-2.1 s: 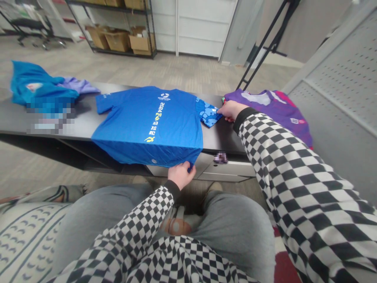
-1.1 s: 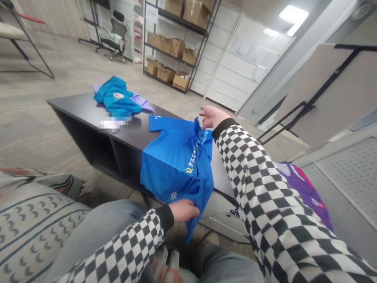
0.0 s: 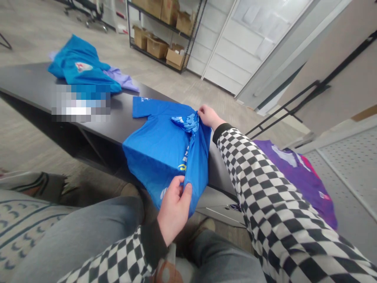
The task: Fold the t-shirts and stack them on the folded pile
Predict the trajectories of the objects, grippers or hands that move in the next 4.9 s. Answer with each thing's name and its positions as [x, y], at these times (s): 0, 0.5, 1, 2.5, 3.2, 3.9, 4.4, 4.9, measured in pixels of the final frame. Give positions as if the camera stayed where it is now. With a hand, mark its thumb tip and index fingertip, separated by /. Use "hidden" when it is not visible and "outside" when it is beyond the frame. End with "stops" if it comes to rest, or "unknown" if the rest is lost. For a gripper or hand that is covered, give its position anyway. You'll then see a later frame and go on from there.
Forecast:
royal blue marathon t-shirt: [172, 148] [170, 146] [168, 144] [173, 143] [181, 148] [184, 149] [202, 159] [194, 151]
left hand: [192, 183]/[189, 186] [180, 183]/[177, 187] [178, 172]/[175, 178] [178, 129]/[169, 116] [217, 148]/[203, 135] [227, 145]/[214, 130] [236, 149]/[231, 140] unknown
right hand: [199, 112]/[198, 114] [200, 112]/[199, 112] [208, 133]/[206, 129] [196, 137]/[199, 127] [235, 136]/[230, 137] [240, 135]/[235, 137] [235, 141]/[228, 137] [229, 144]/[227, 139]

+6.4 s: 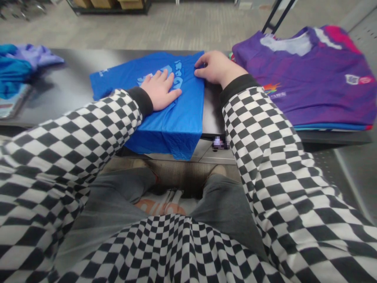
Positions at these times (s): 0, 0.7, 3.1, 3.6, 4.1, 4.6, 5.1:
royal blue marathon t-shirt: [162, 108] [163, 108] [156, 106] [155, 106] [171, 109] stops
right hand: [197, 74]/[195, 67] [197, 73]/[195, 67] [196, 74]/[194, 68] [196, 74]/[195, 68] [196, 73]/[195, 68] [197, 59]/[195, 53] [188, 77]/[183, 73]

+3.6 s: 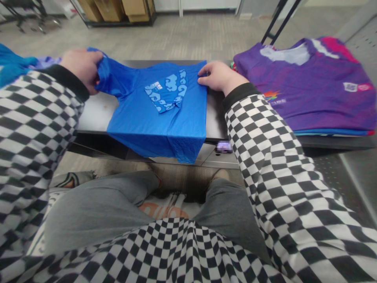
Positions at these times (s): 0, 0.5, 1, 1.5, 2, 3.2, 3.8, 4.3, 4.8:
royal blue marathon t-shirt: [160, 112] [175, 114] [174, 113] [177, 114] [179, 115] stops
left hand: [121, 88]/[99, 69] [191, 48]/[187, 70] [153, 92]/[148, 97] [145, 129]/[142, 132] [157, 136]/[149, 134] [156, 142]/[153, 147] [149, 145]/[147, 152] [161, 135]/[159, 137] [163, 145]/[157, 154]
right hand: [199, 82]/[198, 76] [199, 81]/[198, 77] [200, 69]/[198, 63] [191, 85]/[187, 81] [191, 85]/[188, 80] [196, 80]/[190, 74] [189, 83]/[190, 75] [190, 84]/[192, 74] [192, 84]/[192, 76]

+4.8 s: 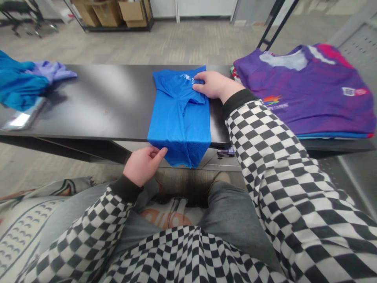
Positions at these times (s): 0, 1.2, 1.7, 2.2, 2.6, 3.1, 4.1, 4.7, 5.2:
royal blue marathon t-shirt: [181, 118] [181, 124] [176, 136] [174, 157] [170, 166] [168, 171] [161, 144] [182, 109] [176, 104]
left hand: [165, 150]/[159, 159] [178, 172]/[177, 161] [171, 178]/[172, 170] [162, 207]/[163, 197] [147, 233]/[148, 202] [140, 242]/[148, 220] [125, 194]/[144, 179] [153, 67]/[158, 72] [158, 143]/[165, 128]
right hand: [192, 89]/[192, 81] [223, 99]/[214, 94] unknown

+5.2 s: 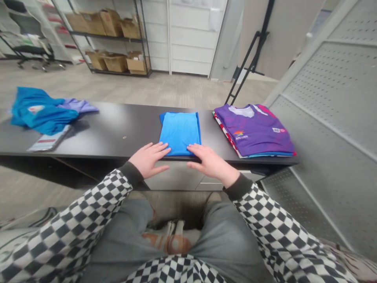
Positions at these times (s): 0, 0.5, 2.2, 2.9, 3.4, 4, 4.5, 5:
royal blue marathon t-shirt: [180, 134] [172, 179] hidden [159, 140] [164, 141] [167, 143] [166, 140] [168, 157]
left hand: [166, 161]/[170, 150] [128, 209]/[146, 208] unknown
right hand: [191, 157]/[187, 145] [198, 218]/[190, 217] [172, 221]/[170, 221] [172, 223]/[167, 223] [170, 225]/[167, 224] [167, 223]/[167, 222] [180, 163]/[172, 151] [197, 177]/[192, 173]

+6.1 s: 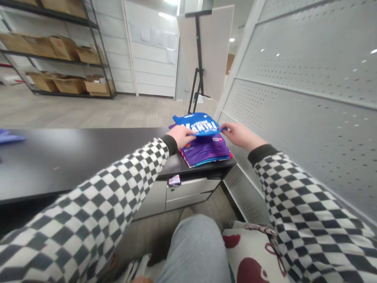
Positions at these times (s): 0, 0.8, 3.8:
royal blue marathon t-shirt: [198, 124] [198, 139] [198, 139]
teal t-shirt: outside outside [109, 206]
left hand: [194, 139]/[195, 138] [49, 171]/[53, 168] [109, 196]/[113, 196]
right hand: [222, 131]/[219, 132] outside [99, 196]/[111, 173]

